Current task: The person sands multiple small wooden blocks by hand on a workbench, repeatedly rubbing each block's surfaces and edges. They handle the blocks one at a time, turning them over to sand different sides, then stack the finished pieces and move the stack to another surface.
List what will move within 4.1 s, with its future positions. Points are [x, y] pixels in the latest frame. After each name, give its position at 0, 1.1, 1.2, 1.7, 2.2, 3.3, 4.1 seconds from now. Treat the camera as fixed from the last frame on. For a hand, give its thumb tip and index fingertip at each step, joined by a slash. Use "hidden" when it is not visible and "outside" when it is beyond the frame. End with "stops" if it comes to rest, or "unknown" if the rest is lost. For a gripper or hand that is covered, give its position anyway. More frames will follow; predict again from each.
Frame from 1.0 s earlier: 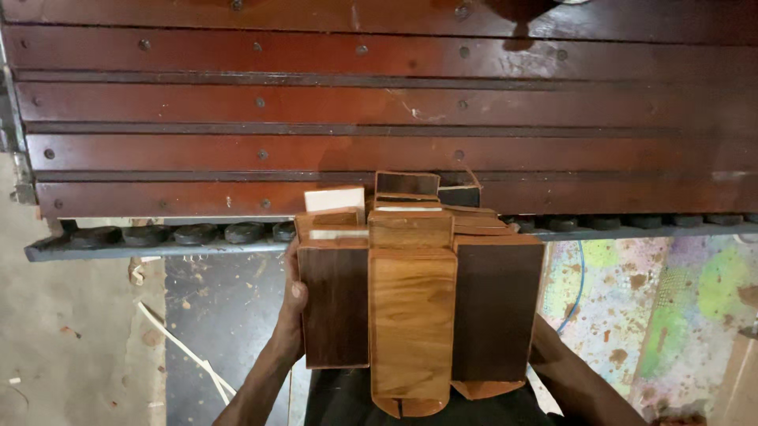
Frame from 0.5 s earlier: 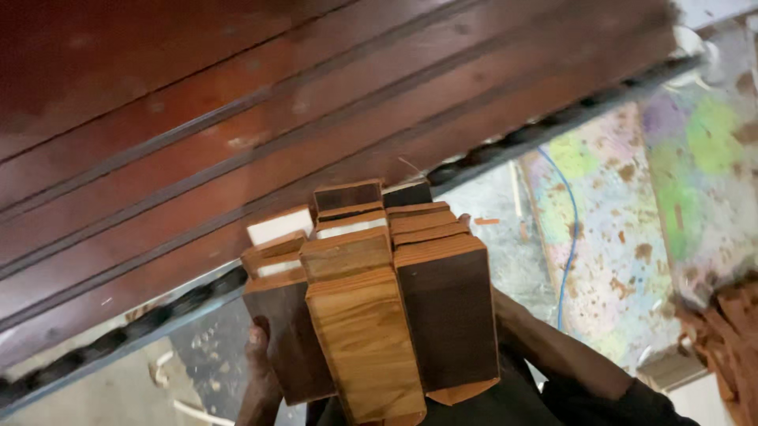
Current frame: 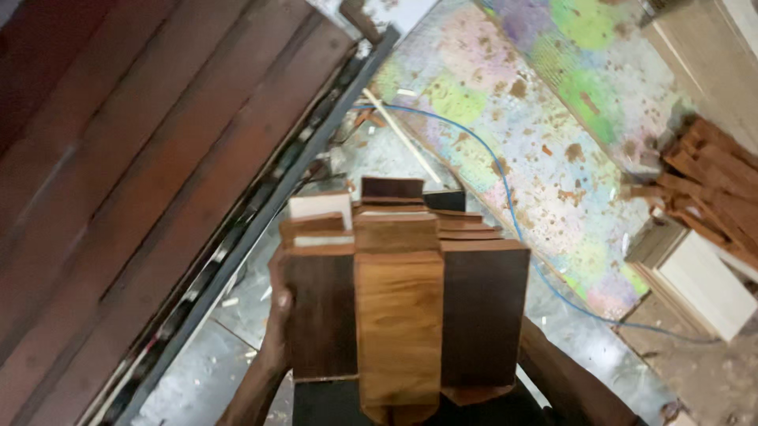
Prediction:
stack of glossy dark brown wooden blocks: [321, 302] outside outside outside outside outside outside
stack of wooden blocks with light brown top: [399, 314] outside outside outside outside outside outside
stack of wooden blocks with matte dark top: [483, 310] outside outside outside outside outside outside
left hand: [284, 298]/[305, 264] outside outside outside outside outside outside
right hand: [474, 285]/[456, 294] outside/[656, 5] outside outside outside outside outside

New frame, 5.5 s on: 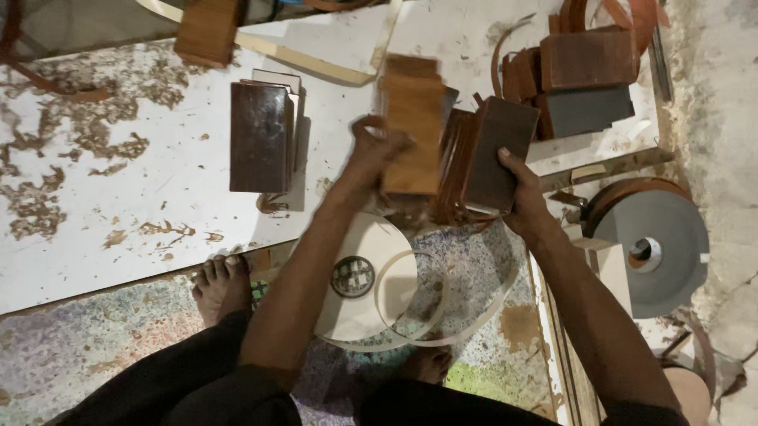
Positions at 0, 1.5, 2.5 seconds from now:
stack of wooden blocks with light brown top: [412, 133] [434, 149] [452, 153]
stack of wooden blocks with matte dark top: [497, 156] [492, 150] [513, 157]
single brown wooden block: [210, 30] [210, 30] [220, 11]
left hand: [418, 137]/[381, 118] [410, 138]/[384, 133] [237, 34]/outside
right hand: [502, 144]/[479, 145] [545, 126]/[492, 134] [702, 239]/[662, 217]

